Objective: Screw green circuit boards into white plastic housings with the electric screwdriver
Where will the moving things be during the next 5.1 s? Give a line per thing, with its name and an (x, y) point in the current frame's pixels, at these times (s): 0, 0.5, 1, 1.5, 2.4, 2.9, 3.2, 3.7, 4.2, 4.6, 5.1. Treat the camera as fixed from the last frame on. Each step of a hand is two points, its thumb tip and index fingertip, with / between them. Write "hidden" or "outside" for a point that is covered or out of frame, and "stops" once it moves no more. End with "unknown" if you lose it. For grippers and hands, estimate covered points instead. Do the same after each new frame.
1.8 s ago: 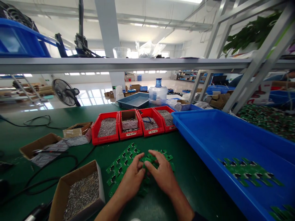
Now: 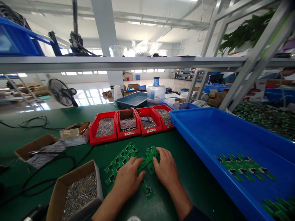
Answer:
green circuit board strip: (125, 161) (125, 161) (125, 167) (162, 183) (147, 185) (144, 176) (145, 175) (151, 169) (145, 165) (140, 162) (146, 163)
left hand: (143, 174)/(144, 161) (132, 167)/(135, 165) (139, 171)/(138, 169) (149, 171)/(146, 172) (148, 169)/(147, 166) (145, 165)/(144, 161) (143, 160)/(142, 153) (149, 166)/(145, 171) (143, 167)/(143, 159) (147, 166)/(147, 163) (149, 176)/(151, 162)
right hand: (156, 158)/(155, 149) (156, 157)/(155, 149) (156, 158)/(154, 150) (152, 154)/(150, 148) (145, 160)/(142, 160) (143, 165)/(142, 153) (142, 167)/(143, 159) (148, 156)/(146, 157) (150, 156)/(148, 148) (144, 161)/(141, 154) (154, 158)/(148, 152)

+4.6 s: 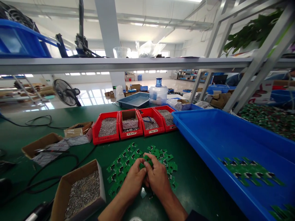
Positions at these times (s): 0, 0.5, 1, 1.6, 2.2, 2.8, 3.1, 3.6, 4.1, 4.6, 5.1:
green circuit board strip: (144, 163) (151, 164) hidden hidden hidden hidden hidden hidden hidden hidden hidden
green circuit board strip: (123, 169) (123, 169) (125, 166) (143, 184) (143, 185) (143, 181) (144, 177) (146, 168) (145, 171) (145, 167) (146, 164)
left hand: (149, 167)/(149, 164) (151, 178)/(153, 163) (131, 166)/(132, 159) (150, 176)/(149, 176) (152, 176)/(151, 172) (149, 174)/(149, 166) (149, 172)/(147, 159) (148, 166)/(146, 164) (148, 164)/(146, 163) (145, 161)/(146, 154) (145, 160)/(147, 157)
right hand: (146, 162)/(144, 154) (156, 160)/(150, 153) (142, 179)/(140, 166) (150, 158)/(148, 153) (150, 159)/(150, 151) (153, 157)/(155, 148) (145, 165)/(143, 159) (148, 161)/(149, 156) (152, 158)/(151, 156) (143, 169)/(144, 150) (144, 164)/(142, 157)

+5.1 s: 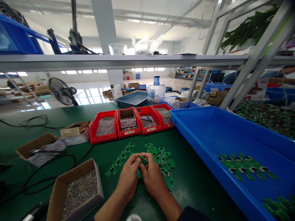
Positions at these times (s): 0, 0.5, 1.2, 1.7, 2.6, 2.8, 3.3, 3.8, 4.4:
green circuit board strip: hidden (122, 163) (142, 172) (143, 168) (146, 163) (146, 164) (144, 164) (144, 161) hidden
left hand: (143, 158)/(145, 155) (136, 164)/(136, 155) (144, 172)/(146, 169) (143, 165)/(146, 159) (146, 166)/(143, 170) (146, 167)/(146, 169) (146, 165)/(149, 167) (145, 165)/(149, 166) (126, 163)/(126, 152)
right hand: (142, 162)/(140, 155) (155, 162)/(148, 153) (147, 156)/(146, 149) (149, 156)/(149, 146) (151, 154)/(150, 149) (151, 154)/(151, 144) (145, 159)/(143, 159) (147, 157)/(144, 156) (150, 165)/(142, 155)

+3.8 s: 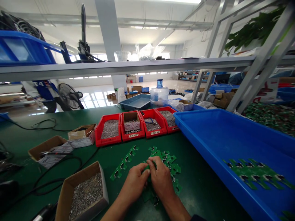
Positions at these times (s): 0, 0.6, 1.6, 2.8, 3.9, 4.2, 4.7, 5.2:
green circuit board strip: (124, 163) (125, 162) (146, 178) (135, 164) (136, 169) (130, 165) (147, 168) (147, 166)
left hand: (150, 170)/(154, 171) (131, 166)/(130, 156) (147, 171)/(154, 174) (136, 168)/(140, 164) (138, 169)/(137, 155) (129, 170)/(130, 163) (146, 170)/(146, 172) (145, 169)/(145, 164)
right hand: (151, 161)/(148, 160) (154, 170)/(147, 159) (157, 157)/(158, 154) (155, 156)/(154, 155) (154, 163)/(153, 154) (152, 161)/(151, 153) (148, 159)/(148, 161) (154, 158)/(156, 149)

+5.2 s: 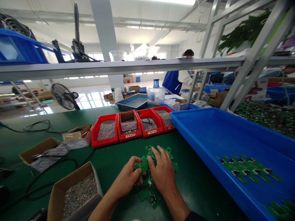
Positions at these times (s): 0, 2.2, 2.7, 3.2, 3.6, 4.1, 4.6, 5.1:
small green circuit board: hidden (120, 214) (114, 219) outside outside outside outside outside
left hand: (142, 168)/(142, 163) (121, 214)/(118, 214) outside/(115, 209) outside/(113, 220) outside outside outside outside

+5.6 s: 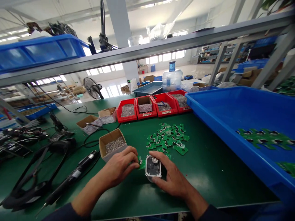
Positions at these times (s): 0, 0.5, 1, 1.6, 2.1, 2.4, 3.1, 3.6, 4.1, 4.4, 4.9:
small green circuit board: (142, 163) (155, 169) stops
left hand: (138, 164)/(137, 166) (152, 168)/(151, 169) (151, 181)/(150, 169) (126, 147)/(126, 144) (124, 145)/(121, 145) (122, 142)/(120, 143) (148, 169)/(145, 172) (150, 171)/(149, 174) (121, 145)/(121, 145) (121, 144)/(122, 145) (138, 157)/(137, 160)
right hand: (156, 178)/(151, 154) (156, 179)/(150, 156) (158, 172)/(150, 164) (158, 173)/(151, 164) stops

